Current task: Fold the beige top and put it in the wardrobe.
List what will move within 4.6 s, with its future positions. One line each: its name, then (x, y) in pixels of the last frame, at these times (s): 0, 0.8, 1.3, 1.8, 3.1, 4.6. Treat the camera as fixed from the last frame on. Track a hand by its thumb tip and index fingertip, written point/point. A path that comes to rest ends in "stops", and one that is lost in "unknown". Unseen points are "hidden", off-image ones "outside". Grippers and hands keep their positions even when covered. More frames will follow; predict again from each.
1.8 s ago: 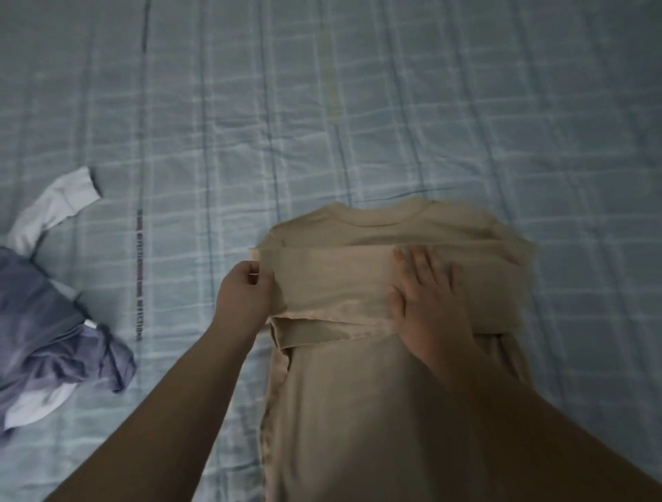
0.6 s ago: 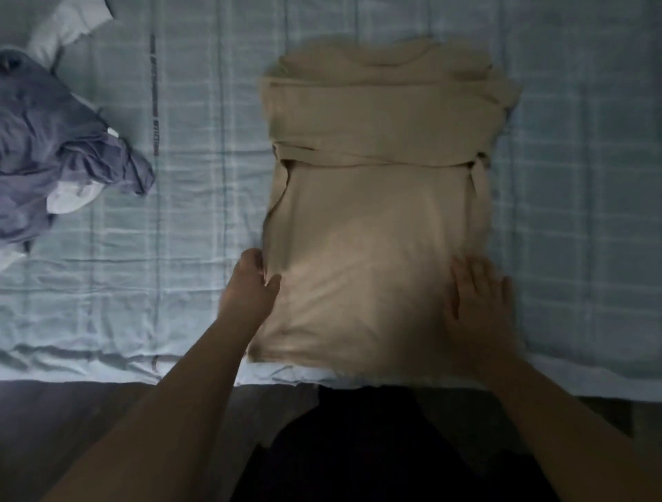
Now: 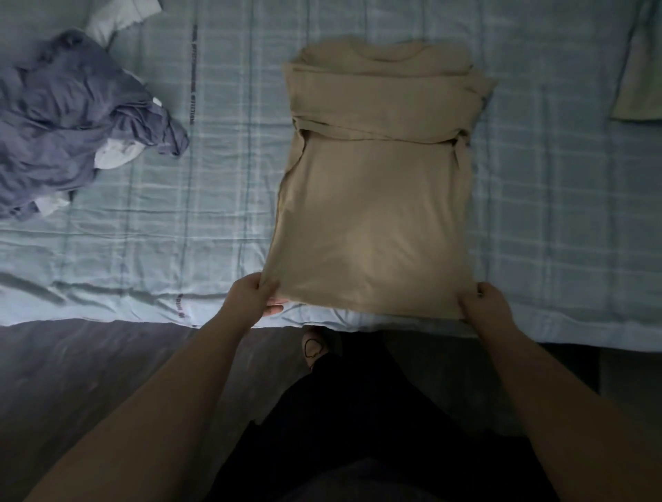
beige long-sleeved top: (378, 178) (387, 245) (396, 172) (386, 166) (387, 156) (413, 175)
left hand: (275, 279)/(277, 282) (249, 341)/(262, 331) (262, 179)/(265, 179) (281, 91)/(283, 93) (319, 175)/(315, 151) (479, 129)/(485, 125)
right hand: (461, 292)/(462, 298) (526, 348)/(523, 348) (539, 180)/(539, 174) (499, 102)/(492, 112) (440, 168)/(449, 142) (462, 205)/(470, 207)

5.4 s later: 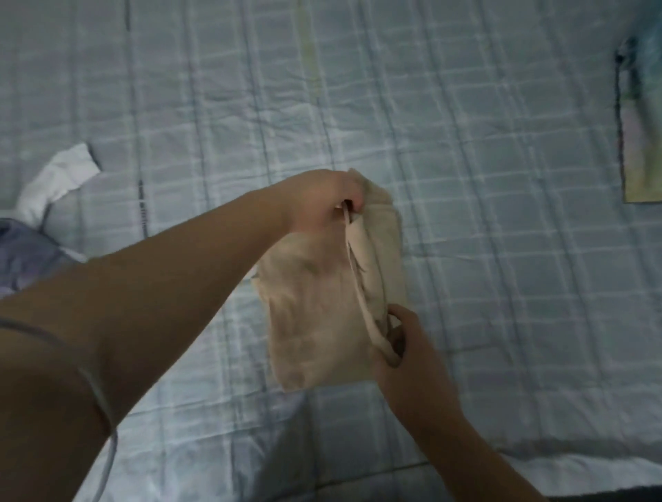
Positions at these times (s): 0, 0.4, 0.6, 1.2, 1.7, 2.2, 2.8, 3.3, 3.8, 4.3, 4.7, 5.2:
beige long-sleeved top: (336, 285) (308, 295) (302, 294) (298, 296) (311, 293) (308, 294) (303, 293) (302, 257) (302, 247) (303, 248) (304, 245) (309, 252)
left hand: (341, 217)/(352, 213) (244, 248)/(259, 248) (240, 260)/(255, 258) (278, 325)/(277, 288) (294, 334)/(285, 302) (306, 384)/(304, 338) (273, 343)/(284, 336) (247, 220)/(259, 226) (269, 242)/(227, 211) (259, 251)/(257, 223) (287, 253)/(279, 226) (289, 254)/(280, 224)
right hand: (371, 355)/(374, 314) (265, 370)/(283, 328) (253, 380)/(271, 332) (330, 334)/(336, 299) (346, 336)/(350, 298) (366, 369)/(343, 333) (360, 349)/(348, 311) (358, 257)/(356, 258) (348, 215)/(355, 238) (350, 212)/(364, 239) (324, 235)/(329, 202) (329, 244)/(340, 214)

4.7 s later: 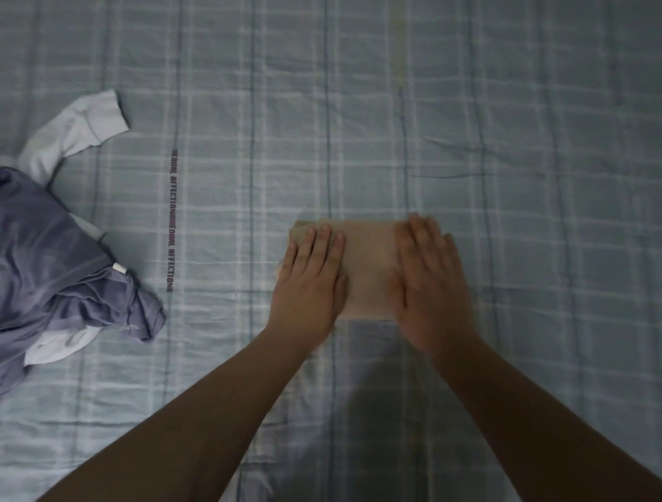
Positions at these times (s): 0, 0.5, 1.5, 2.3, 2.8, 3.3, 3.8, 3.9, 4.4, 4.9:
beige long-sleeved top: (365, 269) (366, 275) (383, 429) hidden hidden hidden hidden hidden hidden hidden
left hand: (342, 273)/(335, 238) (343, 274)/(337, 236) (317, 361)/(322, 348) unknown
right hand: (396, 265)/(408, 226) (392, 272)/(408, 236) (435, 330)/(416, 320) unknown

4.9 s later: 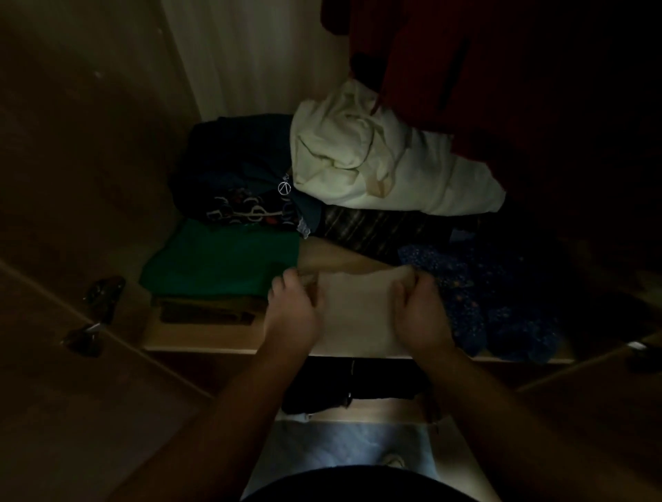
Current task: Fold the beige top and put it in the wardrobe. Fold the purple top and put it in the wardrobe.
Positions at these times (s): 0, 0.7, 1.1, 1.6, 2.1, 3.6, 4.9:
beige long-sleeved top: (357, 311) (348, 302) (362, 317) outside hidden hidden hidden
left hand: (320, 288)/(296, 276) (355, 307)/(352, 280) (360, 322)/(359, 284) outside unknown
right hand: (399, 283)/(412, 277) (372, 307)/(381, 282) (404, 324)/(410, 293) outside unknown

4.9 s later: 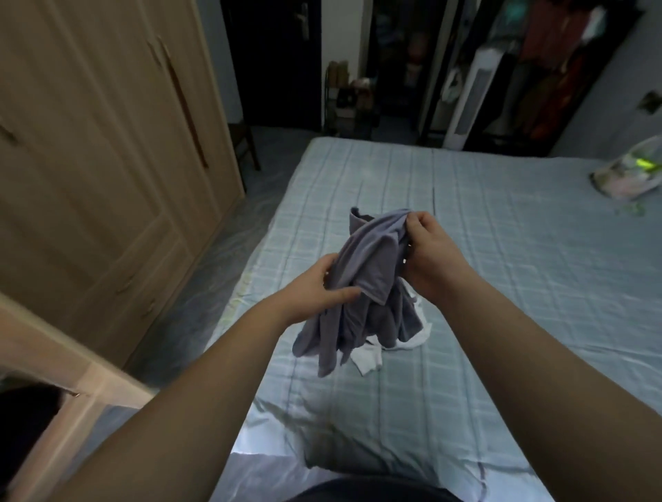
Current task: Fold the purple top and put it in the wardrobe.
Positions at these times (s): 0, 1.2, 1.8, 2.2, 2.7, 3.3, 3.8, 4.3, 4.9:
purple polo shirt: (364, 285) (433, 249) (421, 249) (427, 288) (412, 298) (520, 308) (610, 313) (589, 310) outside
left hand: (363, 286)/(354, 256) (402, 173)/(426, 188) (389, 220)/(394, 231) (418, 257)/(414, 201) (453, 205)/(449, 223) (567, 218)/(538, 226) (623, 268)/(617, 250) (558, 235)/(557, 232) outside
right hand: (407, 214)/(395, 221) (493, 208)/(444, 223) (464, 222)/(449, 223) (457, 203)/(441, 202) (525, 209)/(490, 212) (612, 231)/(597, 213) outside outside outside

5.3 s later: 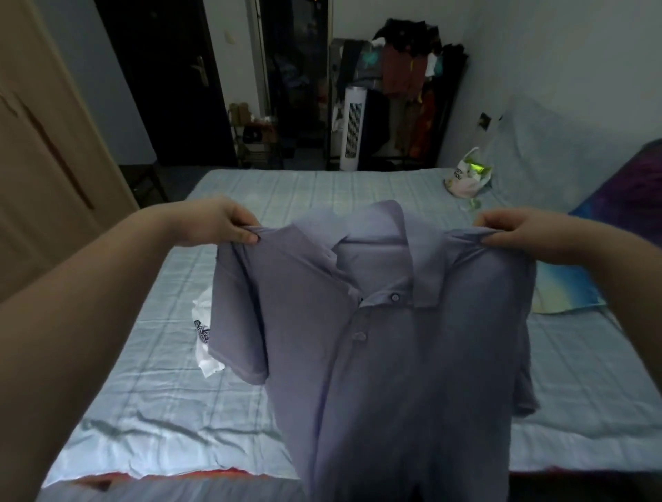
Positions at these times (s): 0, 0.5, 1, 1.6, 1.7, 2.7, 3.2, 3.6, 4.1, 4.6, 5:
purple polo shirt: (388, 357) (386, 346) (377, 352) stops
left hand: (257, 242)/(262, 245) (306, 248)/(315, 247) (316, 270)/(320, 271) (319, 284)/(319, 281) (322, 285)/(321, 277) (345, 374)/(343, 358) (326, 414)/(324, 396) (317, 430)/(310, 437) (306, 446)/(304, 449) (291, 457)/(289, 454) (301, 427)/(292, 420)
right hand: (477, 243)/(476, 245) (450, 245)/(450, 253) (411, 263)/(413, 268) (400, 280)/(404, 279) (402, 281)/(403, 278) (402, 372)/(400, 356) (434, 415)/(432, 400) (447, 422)/(461, 426) (463, 438)/(465, 442) (478, 440)/(481, 443) (463, 422)/(468, 415)

